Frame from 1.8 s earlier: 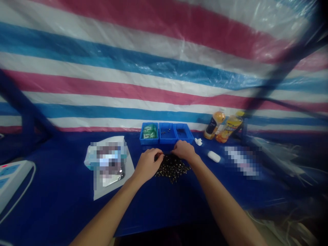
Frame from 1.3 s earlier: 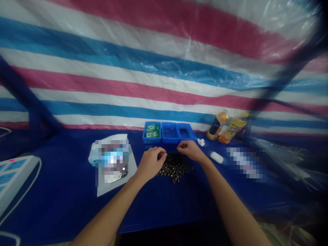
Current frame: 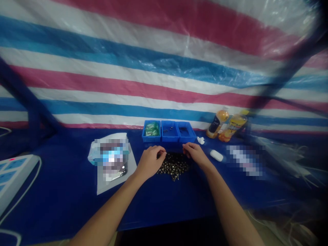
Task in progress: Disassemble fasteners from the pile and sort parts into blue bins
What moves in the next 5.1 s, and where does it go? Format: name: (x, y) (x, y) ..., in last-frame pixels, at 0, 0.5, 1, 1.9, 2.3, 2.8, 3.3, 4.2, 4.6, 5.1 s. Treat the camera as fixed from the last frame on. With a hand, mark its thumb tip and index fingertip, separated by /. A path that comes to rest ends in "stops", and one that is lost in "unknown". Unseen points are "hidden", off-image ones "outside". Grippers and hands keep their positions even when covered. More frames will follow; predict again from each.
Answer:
small black fastener: hidden hidden hidden (180, 153) (181, 151) (183, 148) (184, 146) hidden hidden hidden
right hand: (183, 144)/(184, 151) (189, 144)/(188, 148) (186, 143)/(185, 143) (184, 155)/(178, 153) (183, 151)/(181, 151) (184, 145)/(185, 147) (185, 145)/(184, 148) (187, 153)/(182, 151) (186, 155)/(182, 154) (185, 155)/(180, 153)

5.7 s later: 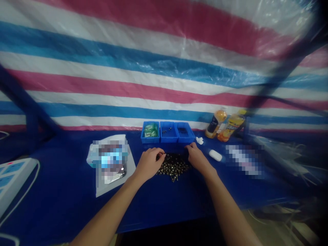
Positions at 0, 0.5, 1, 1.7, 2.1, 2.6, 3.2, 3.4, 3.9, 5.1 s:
small black fastener: hidden hidden hidden hidden hidden hidden hidden (182, 153) (171, 153) (184, 148)
right hand: (192, 154)/(185, 148) (193, 152)/(191, 151) (193, 150)/(191, 151) (185, 145)/(188, 150) (189, 144)/(191, 150) (187, 141)/(185, 143) (184, 154)/(180, 153) (184, 154)/(181, 154) (178, 152)/(179, 154) (186, 147)/(184, 150)

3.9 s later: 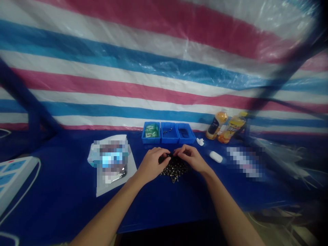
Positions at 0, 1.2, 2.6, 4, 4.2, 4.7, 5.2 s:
small black fastener: (172, 154) (184, 149) (180, 149) (179, 149) hidden hidden hidden
left hand: (169, 158)/(171, 154) (169, 157)/(171, 154) (167, 155)/(169, 155) (169, 155)/(171, 157) (169, 155)/(171, 157) (164, 153)/(165, 154) (164, 155)/(165, 154)
right hand: (179, 153)/(180, 155) (186, 148)/(184, 151) (182, 152)/(179, 149) (179, 148)/(184, 157) (181, 145)/(179, 142) (180, 154)/(176, 152) (178, 155)/(175, 154)

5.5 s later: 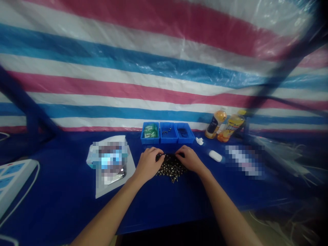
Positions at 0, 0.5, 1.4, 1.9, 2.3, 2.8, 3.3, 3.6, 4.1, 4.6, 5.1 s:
small black fastener: (175, 155) (178, 149) (170, 155) (179, 151) (183, 144) hidden hidden hidden hidden hidden hidden
small black fastener: hidden hidden hidden hidden hidden (182, 155) (178, 149) (177, 151) (186, 147) (185, 145) (187, 142)
right hand: (177, 155)/(175, 156) (179, 150)/(177, 150) (172, 156)/(168, 157) (180, 147)/(181, 152) (184, 145)/(182, 145) (183, 156)/(180, 154) (179, 151)/(176, 149) (180, 150)/(178, 149) (188, 145)/(191, 152) (187, 146)/(186, 146) (187, 141)/(185, 145)

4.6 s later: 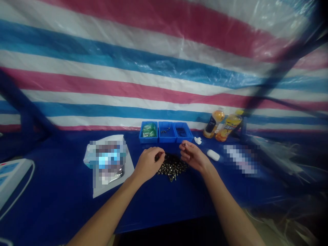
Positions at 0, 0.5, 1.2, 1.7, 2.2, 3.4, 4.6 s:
small black fastener: hidden hidden (180, 155) (169, 156) (169, 155) (184, 143) hidden
right hand: (186, 145)/(184, 145) (185, 141)/(184, 145) (181, 155)/(179, 155) (170, 158)/(169, 153) (172, 155)/(170, 159) (184, 142)/(185, 147) (174, 154)/(172, 153)

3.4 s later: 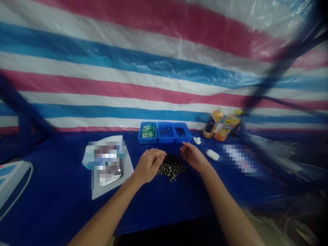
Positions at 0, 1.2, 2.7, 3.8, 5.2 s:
small black fastener: hidden (171, 154) (180, 153) hidden hidden
small black fastener: hidden hidden hidden (175, 154) (169, 159)
right hand: (183, 142)/(185, 148) (173, 154)/(172, 154) (183, 154)/(181, 156) (178, 156)/(173, 155) (169, 160)/(171, 159)

